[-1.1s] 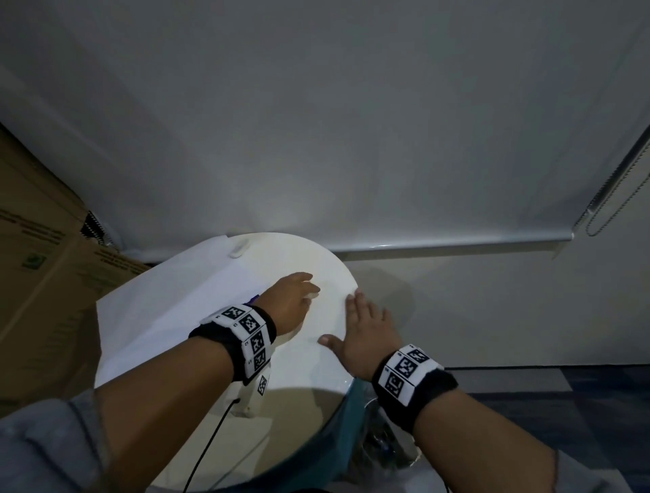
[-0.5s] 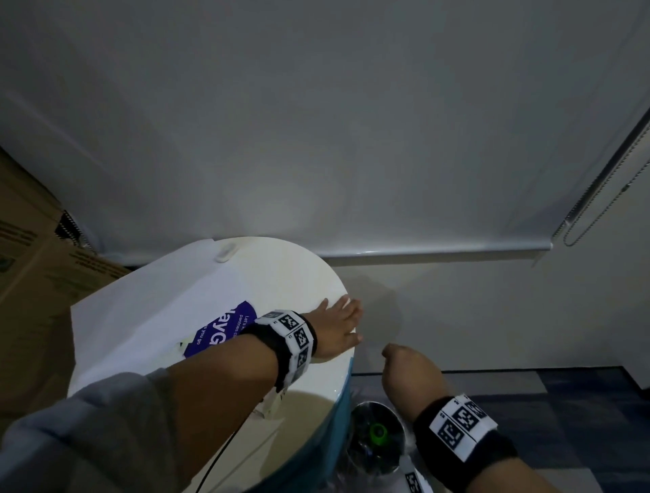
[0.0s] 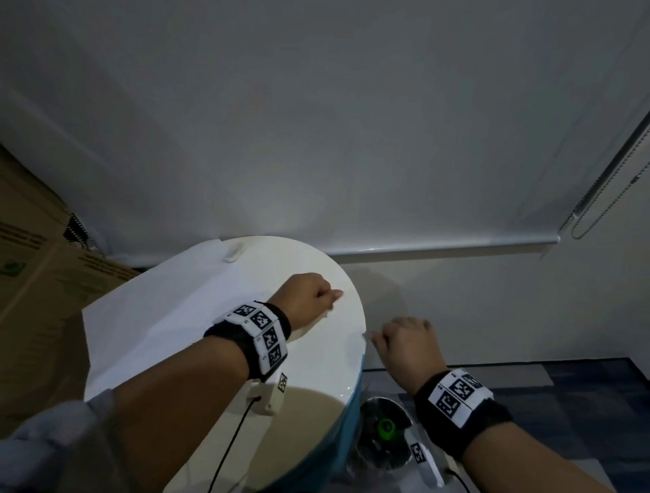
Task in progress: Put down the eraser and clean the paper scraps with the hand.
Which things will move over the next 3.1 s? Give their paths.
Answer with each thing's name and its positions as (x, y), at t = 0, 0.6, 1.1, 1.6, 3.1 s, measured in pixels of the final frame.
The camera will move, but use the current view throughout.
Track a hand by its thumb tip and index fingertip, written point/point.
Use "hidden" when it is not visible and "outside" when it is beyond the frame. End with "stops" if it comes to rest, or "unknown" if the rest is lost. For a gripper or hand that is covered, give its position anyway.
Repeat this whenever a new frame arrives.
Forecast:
left hand: (338, 291)/(328, 306) (288, 289)/(295, 285) (326, 327)/(313, 294) (353, 321)/(372, 317) (304, 332)/(326, 334)
right hand: (366, 330)/(384, 352) (270, 365)/(274, 315) (394, 334)/(387, 332) (406, 338)/(399, 330) (403, 356)/(385, 333)

